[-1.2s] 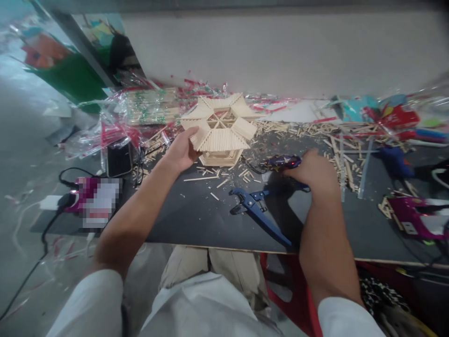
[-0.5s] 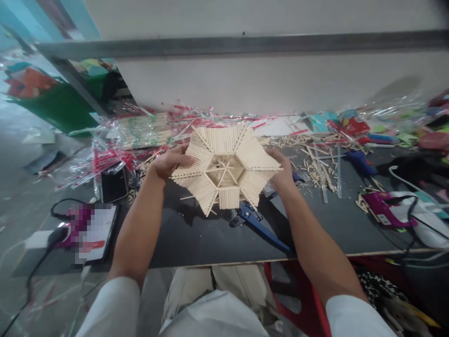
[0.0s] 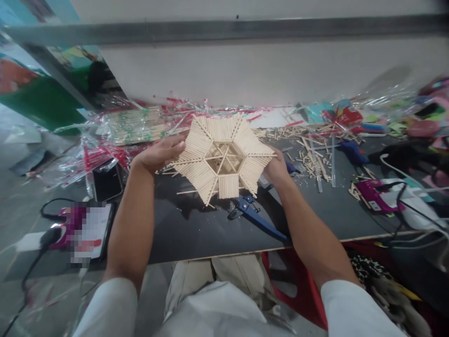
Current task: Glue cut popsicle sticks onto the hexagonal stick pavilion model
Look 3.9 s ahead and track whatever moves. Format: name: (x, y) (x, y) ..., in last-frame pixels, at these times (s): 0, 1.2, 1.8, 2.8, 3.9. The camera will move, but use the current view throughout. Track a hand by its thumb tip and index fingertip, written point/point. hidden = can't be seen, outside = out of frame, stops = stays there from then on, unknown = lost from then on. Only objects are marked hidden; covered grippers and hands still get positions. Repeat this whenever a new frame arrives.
hexagonal stick pavilion model: (223, 159) (222, 153) (215, 148) (213, 150) (220, 149)
left hand: (189, 146)/(202, 150) (193, 141)/(194, 135) (185, 134)/(190, 135) (184, 153)/(188, 149) (200, 139)/(208, 136)

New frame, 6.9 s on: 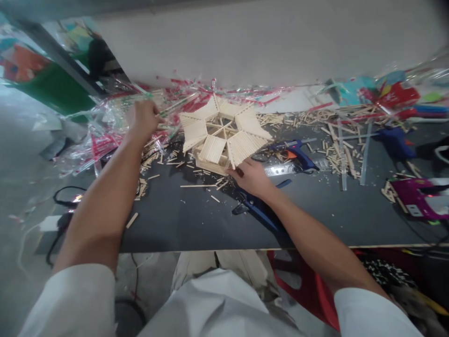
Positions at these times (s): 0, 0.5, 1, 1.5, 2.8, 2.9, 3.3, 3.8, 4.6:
clear green-printed stick wrapper: (172, 107) (186, 145) (205, 197) (234, 227) (123, 142) (132, 127) (156, 142) stops
long wooden stick: hidden hidden hidden hidden (294, 239) (276, 245) (254, 245) (237, 233) (233, 244)
long wooden stick: hidden hidden hidden hidden (292, 241) (276, 246) (256, 244) (243, 230) (179, 216)
right hand: (225, 170)/(232, 173) (227, 170)/(234, 173) (241, 185)/(248, 188) (232, 239)/(226, 245) (350, 247)/(340, 249) (320, 242)/(314, 245) (280, 237)/(275, 238) (260, 231)/(255, 227) (254, 243)/(244, 241)

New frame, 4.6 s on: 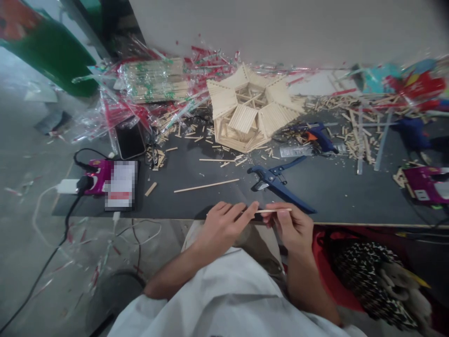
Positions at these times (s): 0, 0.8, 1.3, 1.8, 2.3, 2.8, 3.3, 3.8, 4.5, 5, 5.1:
hexagonal stick pavilion model: (249, 108) (249, 108) (249, 108) (249, 101) (252, 99) (249, 103) (245, 103) (244, 100) stops
long wooden stick: (257, 212) (242, 155) (241, 151) (245, 149) (264, 149) (287, 144) (275, 146) (264, 145) (259, 146) stops
left hand: (247, 217)/(257, 206) (243, 160)/(245, 164) (248, 142)/(249, 151) (254, 135)/(254, 149) (281, 137)/(271, 151) (303, 130)/(293, 150) (292, 123)/(286, 143) (271, 126)/(274, 133) (262, 131)/(266, 133) stops
right hand: (279, 210)/(267, 208) (294, 187)/(293, 182) (266, 111)/(261, 110) (254, 130)/(253, 112) (265, 129)/(257, 111) (269, 132)/(279, 94) (269, 117)/(277, 93) (276, 101)/(279, 81) (269, 91)/(259, 100) (268, 101)/(254, 101) (268, 100)/(253, 101)

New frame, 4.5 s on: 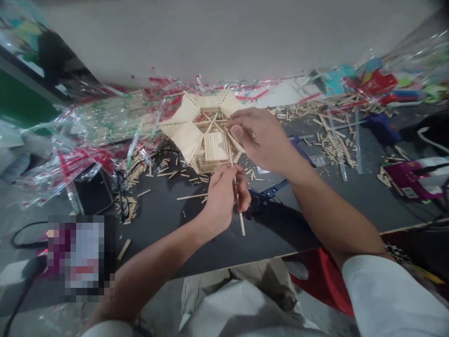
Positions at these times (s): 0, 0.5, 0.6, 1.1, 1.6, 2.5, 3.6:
blue cutting pliers: (268, 200) (268, 200) (268, 200) (268, 200) (268, 200) (268, 200) (274, 190)
long wooden stick: (235, 184) (233, 182) (235, 183) (232, 182) (232, 182) (229, 184) (220, 207)
left hand: (236, 166)/(239, 171) (237, 163)/(237, 169) (237, 166)/(239, 171) (233, 163)/(234, 167) (232, 162)/(234, 164) (230, 162)/(227, 166) (228, 191)/(227, 182)
right hand: (232, 128)/(225, 134) (234, 135)/(220, 136) (234, 135)/(220, 136) (233, 133)/(219, 134) (233, 135)/(221, 135) (247, 121)/(239, 108) (277, 201)/(284, 209)

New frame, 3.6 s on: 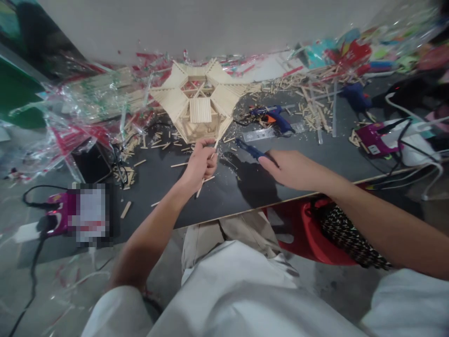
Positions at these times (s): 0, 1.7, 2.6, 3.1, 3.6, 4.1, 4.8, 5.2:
blue cutting pliers: (257, 154) (241, 191) (235, 198) (234, 196) (230, 182) (230, 180) (227, 183) (226, 181)
long wooden stick: (208, 167) (232, 184) hidden hidden hidden hidden hidden hidden
left hand: (215, 152)/(214, 144) (234, 194)/(211, 172) (224, 208)/(223, 177) (221, 202)/(223, 177) (216, 187)/(218, 162) (215, 189)/(217, 160) (215, 190)/(213, 164) (210, 186)/(208, 167)
right hand: (258, 160)/(266, 169) (245, 193)/(261, 206) (233, 199)/(255, 212) (230, 196)/(251, 208) (229, 184)/(247, 189) (230, 184)/(246, 189) (225, 182)/(242, 190) (226, 183)/(241, 188)

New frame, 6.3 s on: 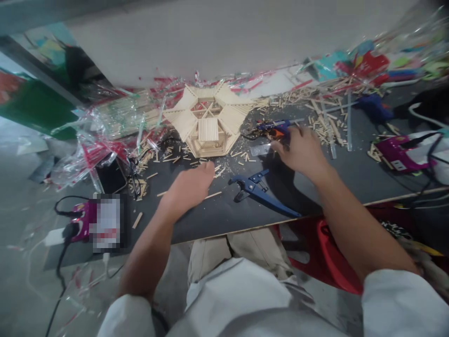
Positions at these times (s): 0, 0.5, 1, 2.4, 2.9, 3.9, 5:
blue glue gun with orange trigger: (279, 131) (282, 127) (320, 77) (232, 93) (233, 93) (238, 84) (244, 74)
left hand: (204, 181)/(210, 178) (200, 123)/(198, 130) (163, 116)/(163, 122) (165, 123)/(168, 117) (172, 118)/(169, 122) (173, 121)/(169, 123) (178, 125)/(182, 131)
right hand: (272, 147)/(285, 133) (280, 136)/(291, 131) (302, 105)/(324, 101) (245, 108)/(250, 100) (244, 108)/(251, 100) (247, 102)/(246, 93) (248, 92)/(245, 82)

